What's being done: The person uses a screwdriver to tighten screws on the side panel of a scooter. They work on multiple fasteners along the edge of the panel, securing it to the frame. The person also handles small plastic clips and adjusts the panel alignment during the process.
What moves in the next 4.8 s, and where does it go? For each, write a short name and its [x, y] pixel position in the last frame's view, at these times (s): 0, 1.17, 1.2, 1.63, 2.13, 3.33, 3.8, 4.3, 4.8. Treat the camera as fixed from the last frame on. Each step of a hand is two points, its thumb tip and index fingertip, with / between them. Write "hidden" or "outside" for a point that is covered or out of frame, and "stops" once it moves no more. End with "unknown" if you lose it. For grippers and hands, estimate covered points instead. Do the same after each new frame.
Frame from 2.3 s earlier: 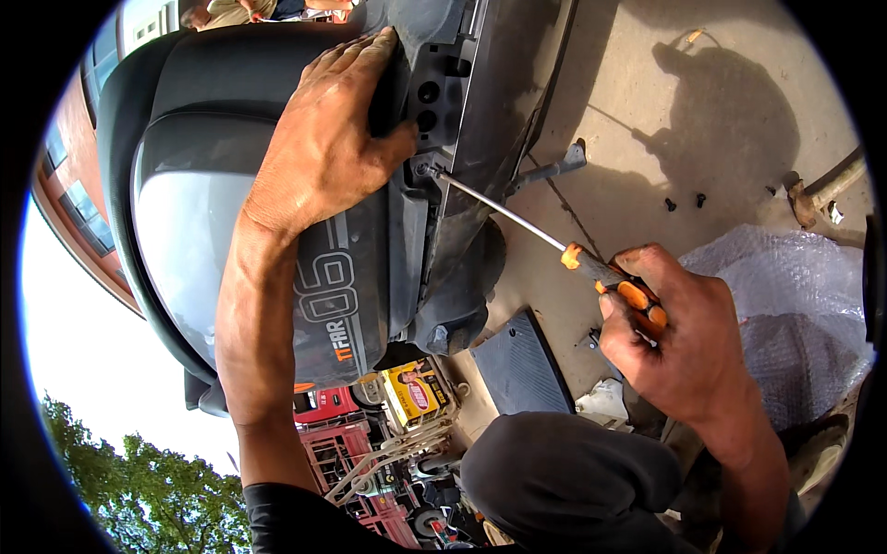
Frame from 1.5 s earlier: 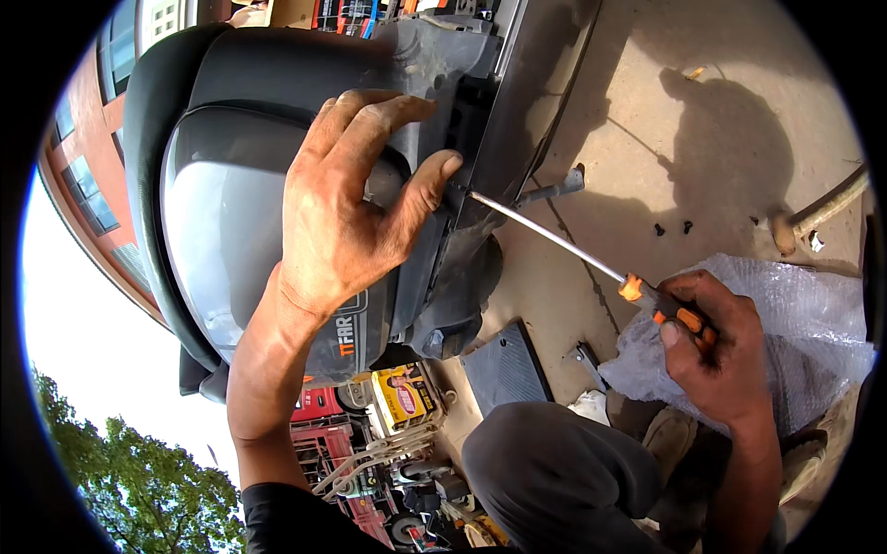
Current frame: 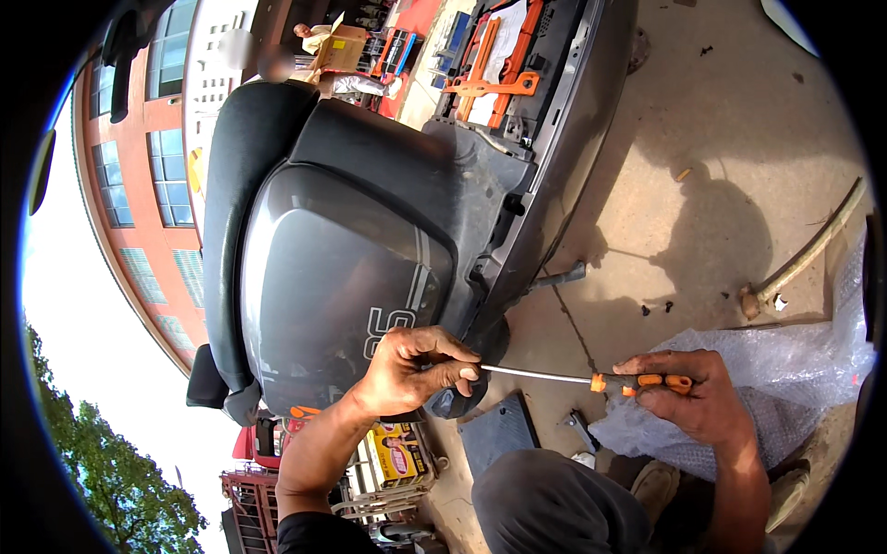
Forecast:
orange and black screwdriver: [599, 382] [611, 361] [610, 361] [574, 346] [524, 324] [453, 316] [477, 317] [498, 354] [624, 311]
left hand: [464, 371]/[473, 362] [480, 262]/[468, 214] [485, 260]/[469, 203] [466, 243]/[463, 182] [465, 238]/[472, 179] [469, 239]/[473, 182] [468, 240]/[467, 183] [469, 239]/[474, 181] [481, 246]/[469, 190]
right hand: [639, 403]/[629, 366] [645, 379]/[638, 351] [644, 379]/[638, 350] [605, 410]/[601, 358] [542, 386]/[552, 338] [418, 370]/[436, 338] [451, 368]/[458, 337] [494, 405]/[494, 387] [661, 348]/[642, 311]

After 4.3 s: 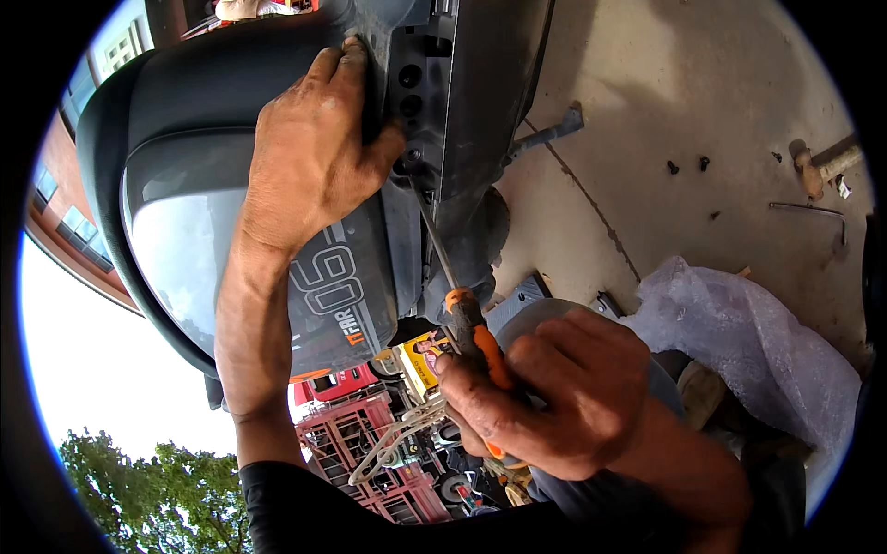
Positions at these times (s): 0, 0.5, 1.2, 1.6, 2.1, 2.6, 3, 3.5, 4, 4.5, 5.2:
orange and black screwdriver: [459, 302] [670, 192] [637, 252] [655, 249] [659, 243] [657, 253] [652, 257] [632, 248] [580, 219] [557, 225] [564, 170]
small dark screw: hidden hidden hidden hidden [505, 220] [484, 237] [486, 244] [453, 227] [429, 146] [413, 150] [406, 153]
left hand: [384, 117]/[361, 35] [398, 123]/[356, 50] [483, 297]/[484, 263] [484, 236]/[495, 209] [479, 231]/[492, 210] [473, 242]/[489, 221] [473, 249]/[487, 230] [443, 246]/[454, 208] [415, 219]/[495, 184] [413, 180]/[490, 144] [415, 185]/[490, 146]
right hand: [468, 389]/[459, 366] [743, 271]/[697, 189] [702, 291]/[666, 231] [720, 281]/[693, 231] [718, 274]/[692, 231] [716, 283]/[692, 236] [712, 293]/[691, 242] [682, 290]/[667, 234] [636, 280]/[624, 213] [615, 289]/[596, 222] [634, 225]/[606, 154]

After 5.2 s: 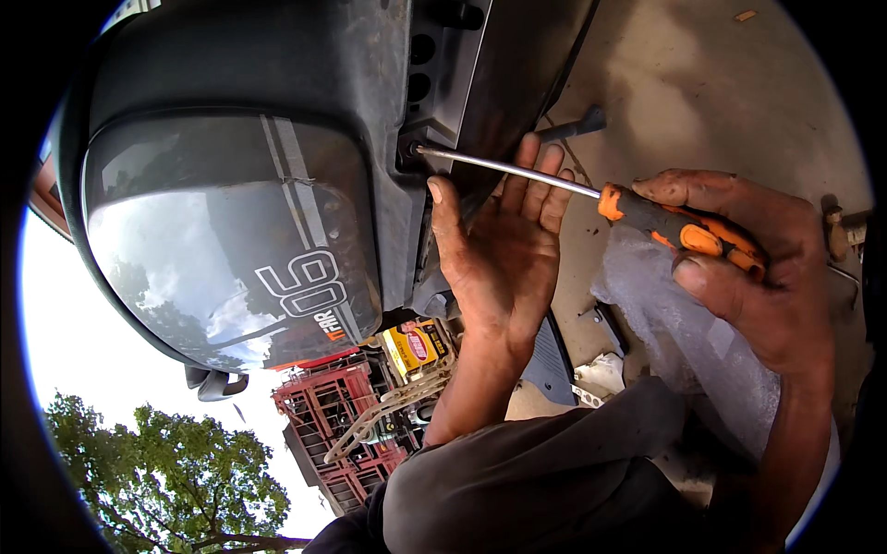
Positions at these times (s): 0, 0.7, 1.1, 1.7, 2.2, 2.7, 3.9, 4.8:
orange and black screwdriver: [611, 202] [584, 257] [585, 256] [588, 259] [591, 246] [597, 240] [558, 254] [553, 270]
left hand: [421, 182]/[513, 143] [467, 185]/[535, 149] [452, 222]/[544, 167] [478, 195]/[503, 171] [471, 183]/[500, 153] [468, 176]/[498, 144] [476, 199]/[507, 175] [490, 227]/[548, 208]
right hand: [680, 287]/[663, 193] [640, 339]/[616, 257] [619, 332]/[614, 246] [632, 334]/[639, 259] [651, 324]/[659, 235] [671, 353]/[709, 233] [650, 344]/[614, 282] [582, 356]/[574, 250]

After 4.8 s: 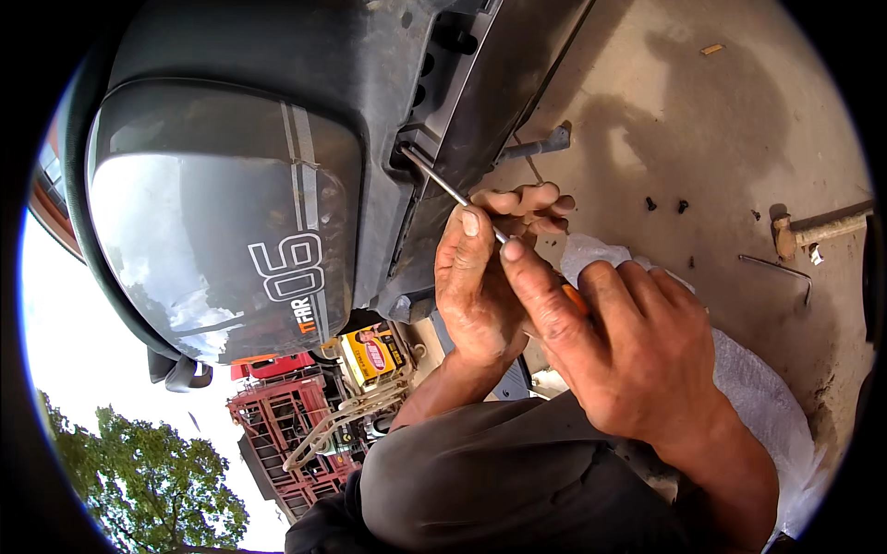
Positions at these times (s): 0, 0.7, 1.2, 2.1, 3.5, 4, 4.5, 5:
orange and black screwdriver: [516, 251] [513, 252] [504, 260] [511, 252] [488, 270] [485, 277] [626, 297] [683, 205]
black plastic scooter panel: [402, 28] [402, 28] [402, 28] [402, 28] [402, 28] [402, 28] [402, 28] outside
left hand: [462, 218]/[511, 204] [465, 223]/[514, 199] [456, 222]/[511, 198] [465, 233]/[519, 210] [456, 240]/[523, 213] [486, 243]/[497, 260] [408, 97]/[377, 19] [456, 18]/outside
right hand: [542, 322]/[532, 235] [556, 305]/[526, 262] [527, 326]/[505, 273] [556, 341]/[524, 268] [500, 344]/[484, 310] [498, 352]/[484, 307] [630, 378]/[623, 344] [685, 295]/[692, 245]

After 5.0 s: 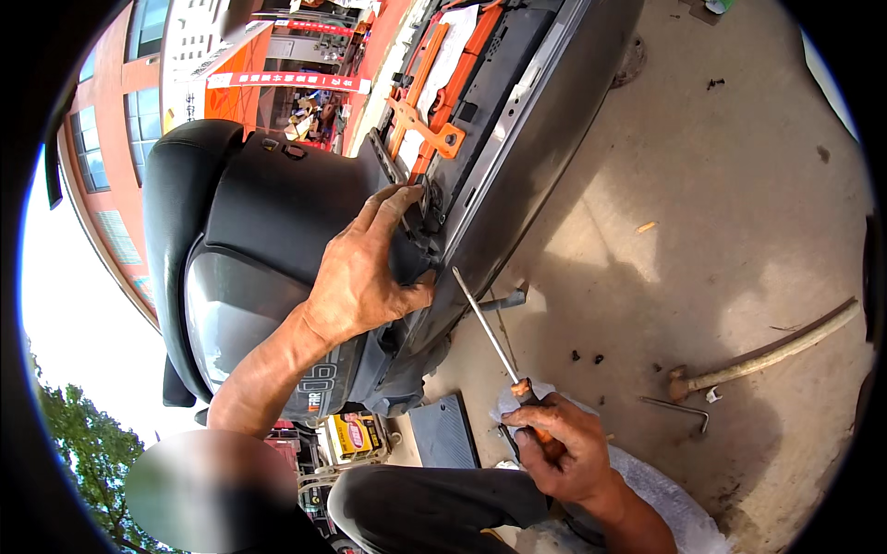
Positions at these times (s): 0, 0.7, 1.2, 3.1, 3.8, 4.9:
orange and black screwdriver: [523, 391] [533, 303] [497, 241] [487, 244] [475, 230] [473, 228]
left hand: [421, 276]/[415, 185] [394, 275]/[398, 189] [401, 274]/[398, 191] [430, 275]/[430, 215] [438, 236]/[434, 208] [434, 222]/[427, 217]
right hand: [520, 434]/[512, 414] [503, 324]/[521, 301] [448, 270]/[477, 266] [453, 272]/[476, 272] [496, 227]/[472, 200] [489, 227]/[479, 212]

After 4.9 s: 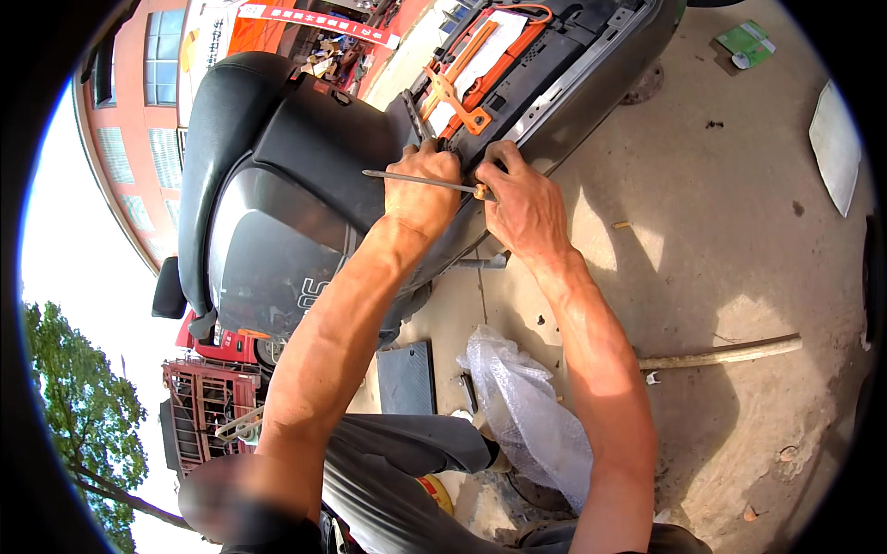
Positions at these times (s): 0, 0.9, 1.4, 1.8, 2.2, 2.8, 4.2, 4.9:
orange and black screwdriver: [480, 191] [485, 191] [489, 193] [530, 212] [544, 236] [560, 264] [592, 331] [579, 356]
small silver clip: hidden [442, 201] [459, 209] [469, 213] [490, 226] [507, 255] [548, 321] [538, 342]
left hand: [447, 181]/[442, 175] [439, 205]/[439, 204] [452, 213]/[460, 208] [459, 222]/[469, 220] [478, 235]/[486, 233] [491, 251]/[508, 260] [540, 324]/[548, 311] [534, 349]/[541, 326]
right hand: [491, 193]/[487, 180] [497, 195]/[485, 179] [499, 195]/[487, 178] [500, 214]/[487, 196] [504, 234]/[498, 215] [511, 269]/[510, 246] [558, 324]/[560, 322] [551, 347]/[553, 340]

